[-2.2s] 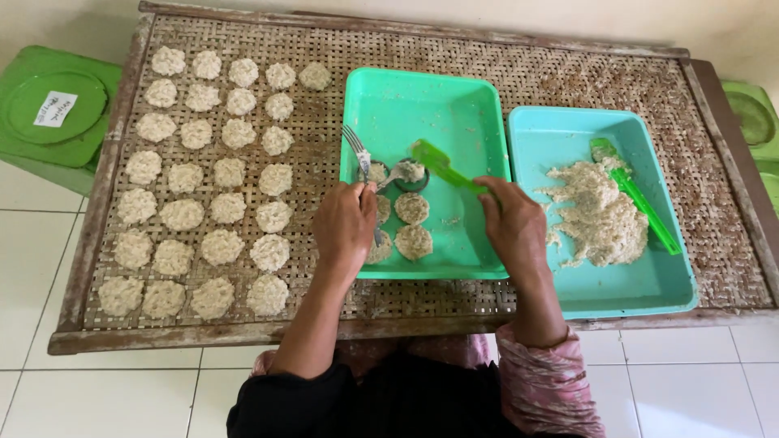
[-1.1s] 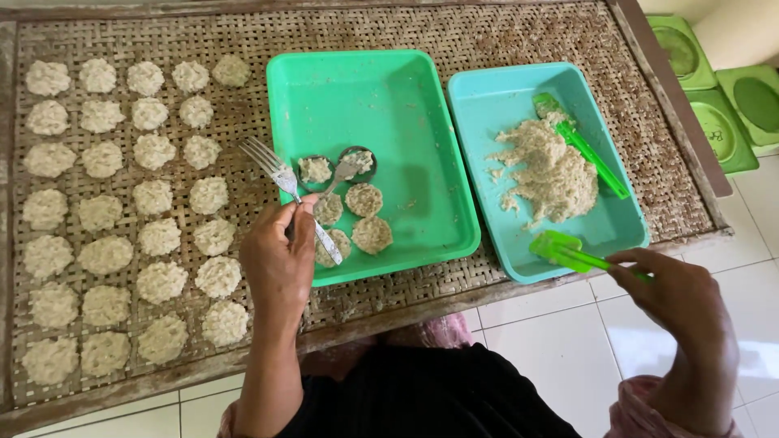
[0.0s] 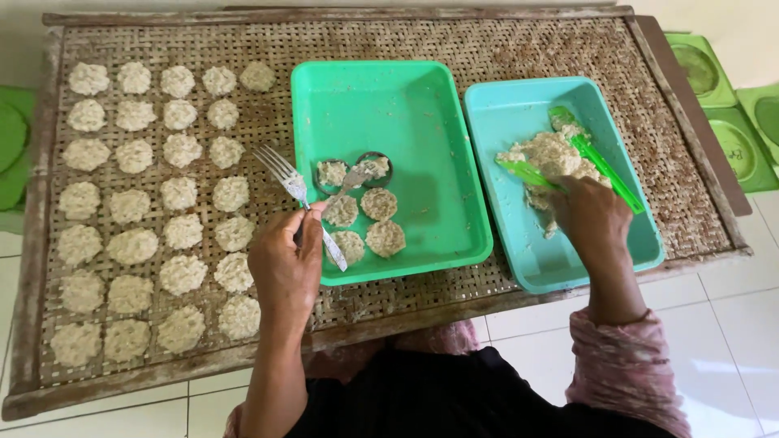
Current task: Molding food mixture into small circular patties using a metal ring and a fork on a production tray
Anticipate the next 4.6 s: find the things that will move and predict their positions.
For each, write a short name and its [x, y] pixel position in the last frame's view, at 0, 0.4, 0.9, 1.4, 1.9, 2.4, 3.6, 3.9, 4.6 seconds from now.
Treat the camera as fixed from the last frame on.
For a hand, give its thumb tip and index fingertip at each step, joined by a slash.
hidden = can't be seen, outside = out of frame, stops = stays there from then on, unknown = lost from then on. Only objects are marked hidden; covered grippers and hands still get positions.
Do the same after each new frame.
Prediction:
light green plastic spatula: [545, 183] [536, 174] [361, 194] [371, 189] [401, 184] [409, 186] [425, 193] [453, 189] [498, 241]
metal fork: [307, 209] [256, 208] [279, 203] [285, 204] [281, 201] [287, 192] [327, 182] stops
metal spoon: [336, 197] [287, 194] [301, 197] [303, 202] [300, 196] [306, 189] [341, 186] [345, 189] [350, 172]
left hand: [313, 213]/[319, 206] [261, 215]/[269, 205] [281, 215]/[287, 208] [288, 216]/[291, 217] [286, 209]/[290, 208] [285, 199]/[294, 204] [327, 188]/[331, 200] [335, 193]/[331, 208] [338, 189]/[345, 182]
right hand: [553, 193]/[554, 187] [556, 195]/[556, 171] [406, 196]/[393, 183] [417, 196]/[403, 179] [444, 194]/[433, 174] [448, 196]/[437, 177] [459, 200]/[451, 184] [482, 196]/[475, 177] [465, 211]/[465, 192]

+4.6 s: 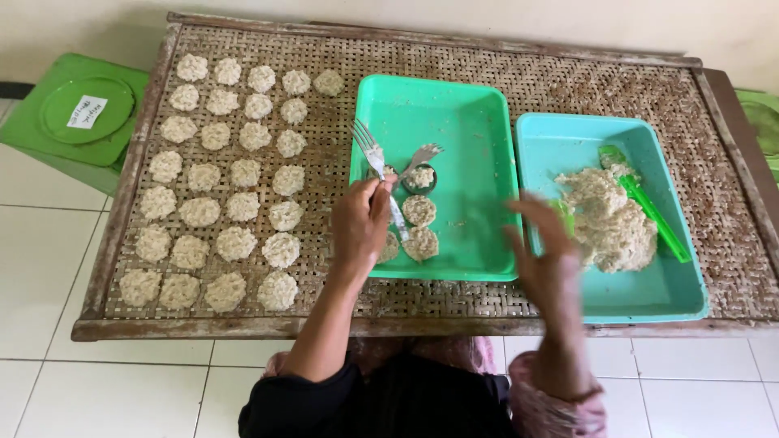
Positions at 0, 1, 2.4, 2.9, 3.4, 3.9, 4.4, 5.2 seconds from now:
metal fork: [383, 181] [488, 162] [452, 175] [458, 179] [463, 186] [459, 186] [446, 177] [449, 179]
metal spoon: [402, 174] [378, 195] [387, 197] [393, 198] [391, 207] [390, 206] [383, 202] [389, 195]
left hand: [389, 187]/[395, 184] [371, 210]/[370, 197] [377, 212]/[379, 203] [386, 211]/[386, 204] [378, 220]/[381, 212] [377, 221]/[377, 213] [369, 217]/[372, 210] [378, 206]/[381, 199]
right hand: [505, 226]/[508, 207] [520, 150]/[513, 151] [470, 176]/[459, 175] [478, 181]/[469, 179] [486, 182]/[477, 182] [483, 182]/[472, 182] [468, 180]/[458, 179] [461, 182]/[450, 181]

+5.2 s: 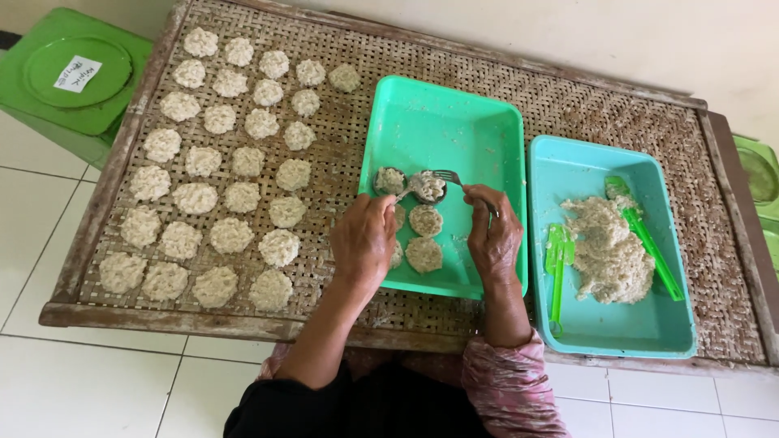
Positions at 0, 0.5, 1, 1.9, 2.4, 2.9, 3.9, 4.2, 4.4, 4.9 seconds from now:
metal spoon: [399, 198] [406, 202] [399, 204] [398, 206] [399, 206] [391, 200] [383, 204] [388, 204] [399, 198] [402, 197]
left hand: [388, 208]/[390, 201] [397, 213]/[401, 206] [385, 218]/[389, 211] [384, 222]/[386, 211] [387, 222]/[389, 212] [379, 209]/[383, 202] [371, 219]/[374, 211] [377, 217]/[379, 210] [387, 211]/[390, 204] [391, 208]/[393, 203]
right hand: [479, 195]/[468, 193] [493, 197]/[479, 197] [495, 199]/[482, 199] [502, 199]/[491, 196] [497, 200]/[483, 200] [492, 198]/[481, 194] [489, 198]/[478, 196] [484, 192]/[473, 189] [487, 192]/[476, 188] [502, 196]/[490, 191]

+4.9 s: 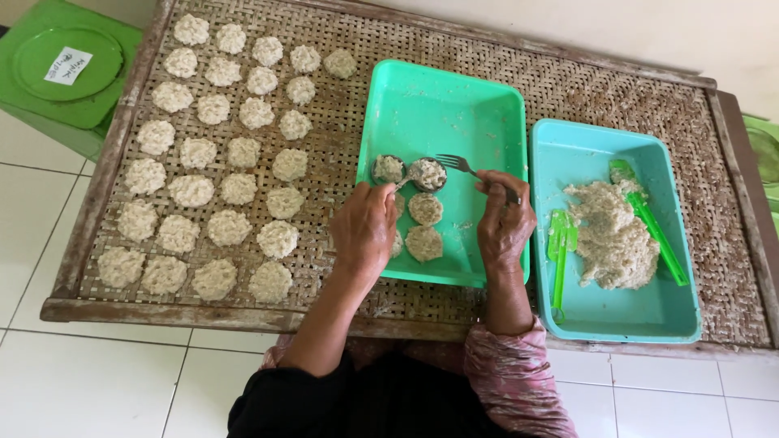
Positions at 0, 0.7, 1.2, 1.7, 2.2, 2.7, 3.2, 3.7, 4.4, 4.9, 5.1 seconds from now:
metal fork: [480, 176] [470, 171] [483, 181] [480, 186] [481, 189] [483, 184] [484, 178] [475, 183] [458, 178] [435, 171] [427, 170]
metal spoon: [399, 185] [403, 179] [405, 185] [406, 195] [407, 194] [400, 197] [397, 191] [378, 186] [359, 187] stops
left hand: [389, 197]/[390, 191] [395, 192]/[396, 185] [396, 196]/[399, 190] [394, 205]/[397, 199] [394, 205]/[396, 199] [388, 208]/[389, 200] [385, 202]/[386, 195] [365, 195]/[367, 189] [350, 201]/[351, 194] [349, 203]/[352, 196] [354, 207]/[356, 200]
right hand: [501, 182]/[489, 177] [488, 176]/[475, 172] [503, 181]/[489, 178] [506, 184]/[492, 183] [508, 185]/[494, 185] [510, 182]/[497, 181] [507, 177]/[496, 176] [503, 183]/[491, 180] [483, 177]/[471, 174] [448, 173]/[436, 172] [445, 170]/[431, 169]

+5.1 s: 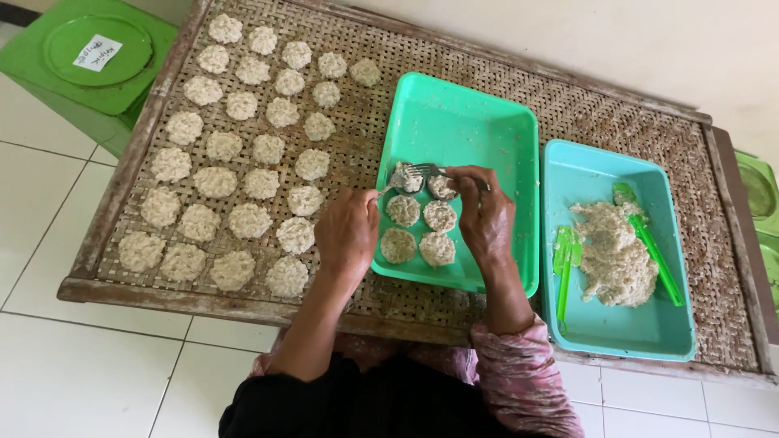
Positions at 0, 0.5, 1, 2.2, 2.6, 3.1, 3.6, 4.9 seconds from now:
metal spoon: [382, 191] [373, 178] [369, 179] [379, 196] [383, 193] [376, 189] [371, 190] [381, 197]
left hand: [373, 206]/[374, 199] [359, 192]/[360, 183] [350, 196]/[354, 185] [368, 209]/[371, 202] [371, 208]/[373, 200] [364, 202]/[365, 195] [358, 204]/[361, 196] [370, 211]/[372, 203]
right hand: [467, 176]/[454, 175] [477, 164]/[466, 162] [469, 152]/[460, 155] [464, 178]/[452, 175] [467, 179]/[451, 178] [476, 178]/[460, 180] [469, 169]/[454, 171] [485, 175]/[472, 174]

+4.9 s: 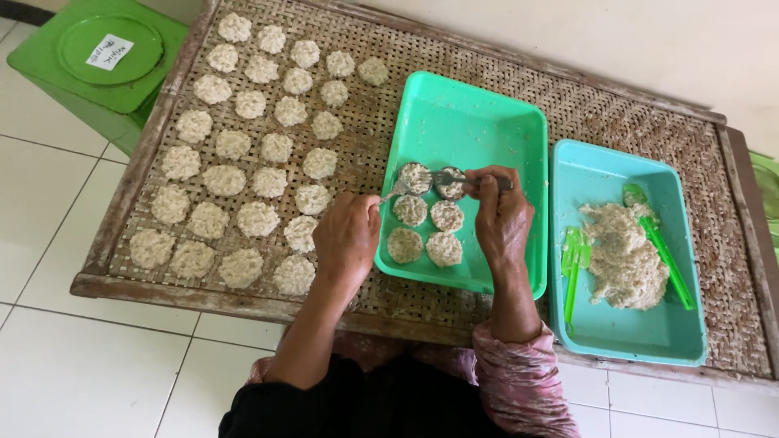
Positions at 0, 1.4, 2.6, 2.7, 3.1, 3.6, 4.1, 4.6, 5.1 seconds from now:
metal fork: [467, 180] [472, 176] [461, 180] [461, 177] [454, 169] [463, 166] [462, 168] [469, 174] [472, 177]
metal spoon: [385, 198] [395, 196] [379, 189] [377, 189] [377, 190] [383, 187] [389, 181] [392, 182] [389, 194]
left hand: [374, 212]/[375, 204] [389, 207]/[392, 202] [367, 202]/[369, 193] [365, 201]/[368, 193] [362, 202]/[365, 194] [373, 199]/[375, 190] [379, 194]/[382, 185] [381, 195]/[383, 188] [376, 209]/[379, 202]

